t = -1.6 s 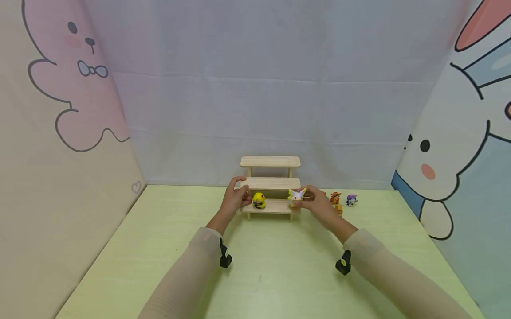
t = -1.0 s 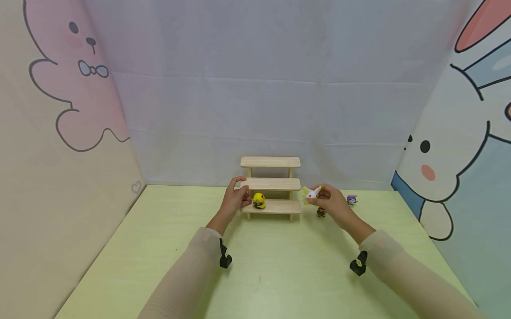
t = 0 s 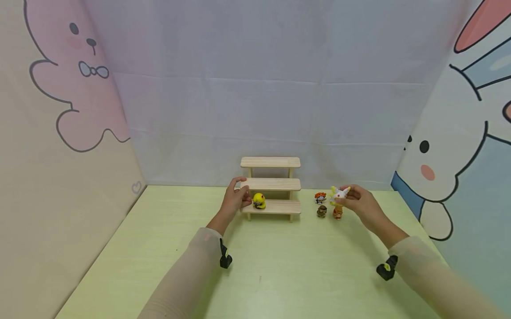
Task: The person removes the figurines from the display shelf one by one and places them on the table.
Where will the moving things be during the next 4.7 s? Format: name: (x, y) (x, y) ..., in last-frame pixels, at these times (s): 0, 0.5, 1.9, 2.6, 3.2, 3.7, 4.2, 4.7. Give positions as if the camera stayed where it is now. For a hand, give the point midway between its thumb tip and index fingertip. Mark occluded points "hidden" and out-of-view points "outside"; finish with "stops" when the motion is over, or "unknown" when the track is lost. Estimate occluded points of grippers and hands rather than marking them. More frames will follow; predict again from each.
white and yellow figurine: (339, 196) (351, 199) (355, 209) stops
right hand: (335, 194) (348, 196) (355, 207) (356, 206) (358, 201) (361, 192) (353, 186) (336, 186)

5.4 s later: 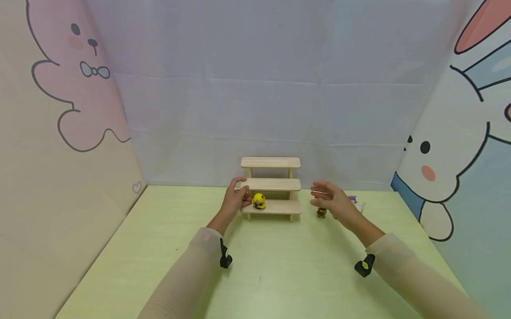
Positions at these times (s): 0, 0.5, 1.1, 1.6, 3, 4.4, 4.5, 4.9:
yellow and black figurine: (259, 201) (259, 201) (259, 201) (259, 201) (259, 200) (265, 200) (266, 201) (273, 202)
right hand: (311, 192) (294, 201) (282, 203) (274, 202) (255, 196) (261, 194) (262, 194) (267, 196)

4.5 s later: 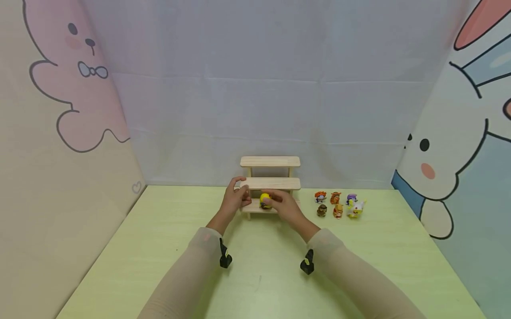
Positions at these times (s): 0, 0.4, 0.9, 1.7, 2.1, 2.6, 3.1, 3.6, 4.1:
yellow and black figurine: (265, 201) (272, 202) (280, 203) (299, 208) (311, 211) (321, 217) (325, 223) stops
right hand: (261, 194) (266, 196) (275, 197) (297, 202) (310, 205) (320, 211) (322, 217) stops

